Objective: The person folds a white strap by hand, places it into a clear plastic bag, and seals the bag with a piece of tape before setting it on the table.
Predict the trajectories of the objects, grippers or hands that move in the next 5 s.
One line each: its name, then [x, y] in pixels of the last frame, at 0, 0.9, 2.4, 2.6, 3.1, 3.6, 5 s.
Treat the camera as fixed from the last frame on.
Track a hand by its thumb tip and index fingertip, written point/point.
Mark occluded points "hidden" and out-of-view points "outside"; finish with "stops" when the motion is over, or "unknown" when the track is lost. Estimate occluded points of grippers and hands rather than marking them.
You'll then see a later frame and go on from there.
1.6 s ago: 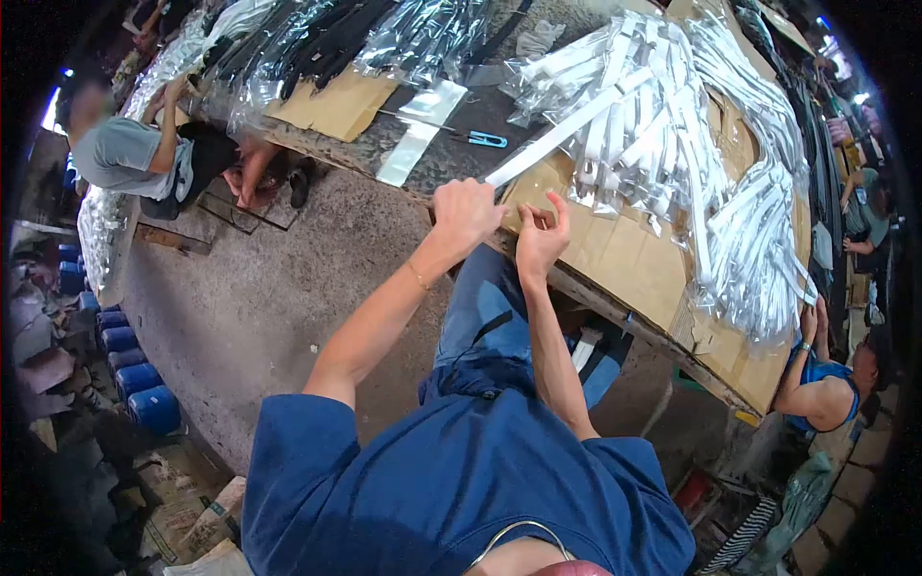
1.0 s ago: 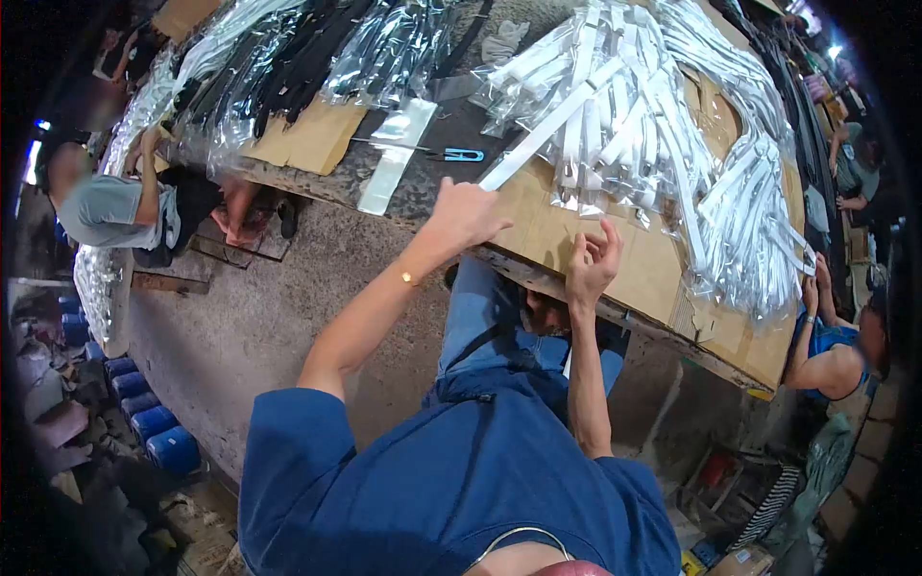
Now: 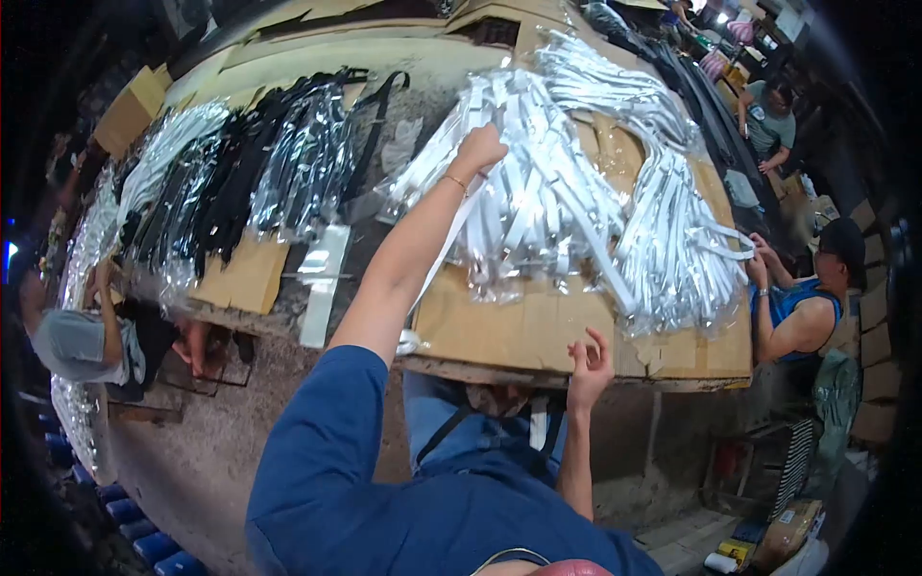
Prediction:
white strap in clear plastic sleeve: [480, 180] [621, 61] [761, 445] [749, 452] [710, 483] [640, 498] [686, 405]
left hand: [506, 150]/[491, 138] [665, 43]/[647, 34] [790, 430]/[823, 416] [782, 428]/[804, 418] [739, 465]/[763, 458] [659, 495]/[703, 471] [692, 372]/[708, 366]
right hand: [580, 341]/[588, 328] [738, 240]/[772, 229] [809, 434]/[859, 377] [809, 433]/[842, 386] [769, 460]/[808, 407] [697, 479]/[752, 412] [745, 372]/[774, 326]

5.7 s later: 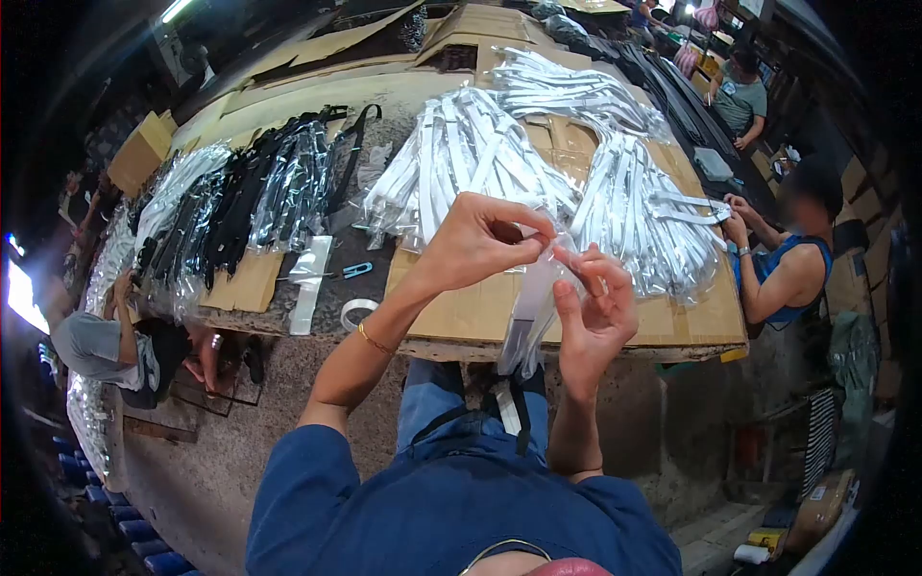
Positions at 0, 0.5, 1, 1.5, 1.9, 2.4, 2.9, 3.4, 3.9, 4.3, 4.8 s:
left hand: [532, 247]/[547, 238] [529, 257]/[566, 236] [527, 255]/[541, 258] [526, 248]/[535, 250] [522, 242]/[531, 244] [528, 255]/[535, 248] [525, 257]/[528, 250] [527, 263]/[532, 256] [534, 260]/[549, 212] [535, 270]/[559, 225] [530, 266]/[560, 218]
right hand: [555, 281]/[583, 264] [552, 303]/[580, 279] [567, 300]/[587, 298] [546, 261]/[570, 263] [546, 259]/[564, 263] [546, 259]/[561, 261] [557, 253]/[568, 254] [556, 241]/[560, 240] [568, 242]/[576, 231] [564, 253]/[575, 240] [559, 262]/[568, 247]

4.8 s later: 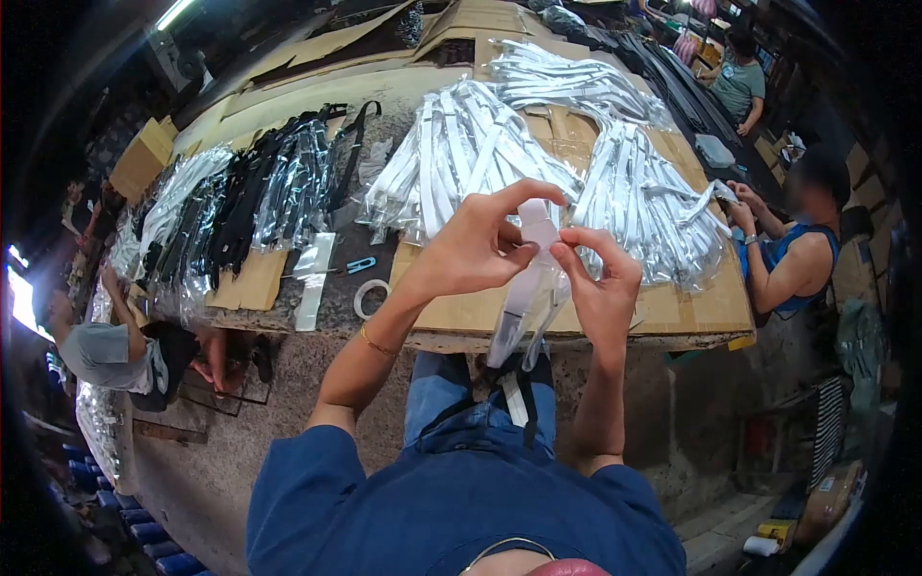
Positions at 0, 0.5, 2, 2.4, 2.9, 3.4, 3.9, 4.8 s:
clear tape roll: [372, 298] [372, 298] [372, 298] [372, 298] [372, 298] [372, 298] [372, 298] [362, 282]
white strap in clear plastic sleeve: [533, 274] [534, 261] [506, 254] [516, 226] [505, 222] [507, 220] [507, 215] [488, 195]
left hand: [527, 252]/[555, 203] [524, 231]/[517, 205] [506, 227]/[512, 194] [509, 163]/[502, 149] [495, 215]/[500, 194] [494, 216]/[497, 204] [503, 191]/[494, 156] [493, 135]/[481, 110]
right hand: [557, 247]/[565, 232] [566, 232]/[581, 220] [523, 228]/[537, 199] [547, 204]/[542, 186] [532, 182]/[529, 169] [522, 188]/[525, 179] [515, 186]/[523, 175] [543, 267]/[546, 254]

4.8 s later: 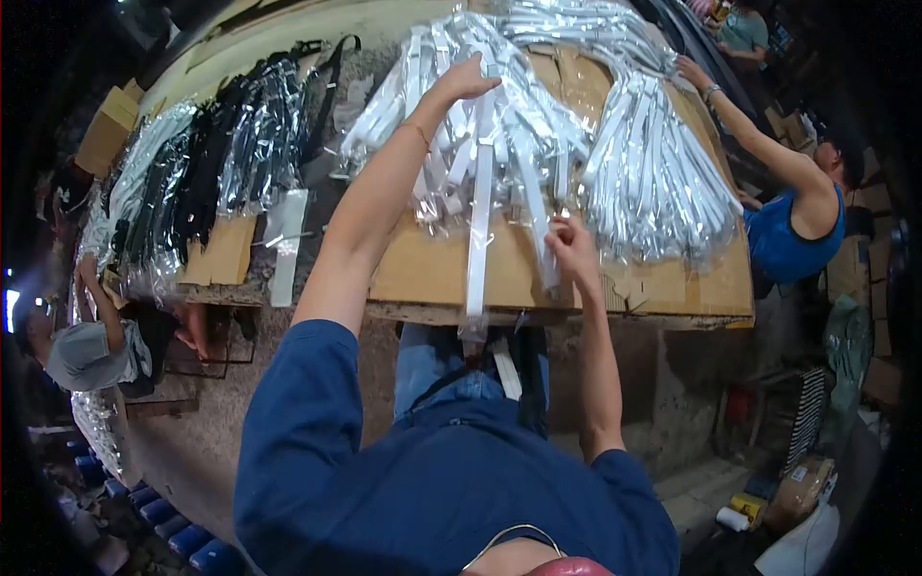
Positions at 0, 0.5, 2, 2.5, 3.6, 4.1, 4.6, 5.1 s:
clear tape roll: [347, 281] [352, 269] [454, 401] [492, 405] [504, 358] [503, 360] [501, 388] [507, 378]
white strap in clear plastic sleeve: [490, 151] [474, 166] [479, 197] stops
left hand: [497, 78]/[482, 48] [355, 280]/[343, 260] [469, 386]/[460, 382] [512, 405]/[509, 376] [513, 341]/[518, 338] [512, 339]/[519, 337] [515, 379]/[518, 376] [519, 397]/[525, 361]
right hand: [549, 236]/[552, 220] [472, 254]/[474, 240] [450, 371]/[445, 354] [520, 378]/[518, 377] [519, 326]/[522, 323] [519, 324]/[520, 324] [551, 316]/[565, 291] [520, 369]/[539, 323]

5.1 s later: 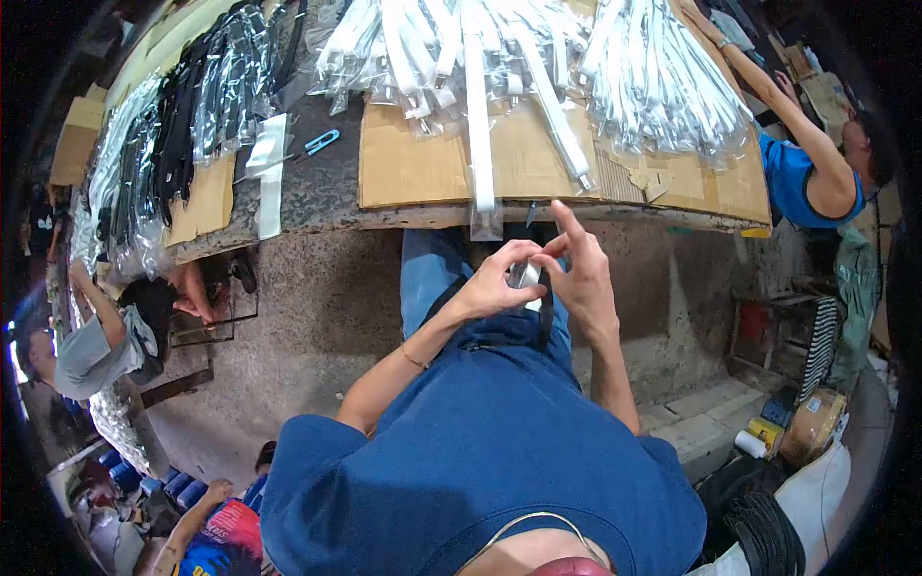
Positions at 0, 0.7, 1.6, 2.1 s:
clear tape roll: [524, 275] [338, 193] hidden hidden
white strap in clear plastic sleeve: [475, 79] [475, 79] [471, 34] outside
left hand: [541, 294]/[543, 252] [351, 183]/[332, 202] outside outside
right hand: [540, 260]/[558, 200] [376, 171]/[400, 126] [527, 71]/[570, 45] outside

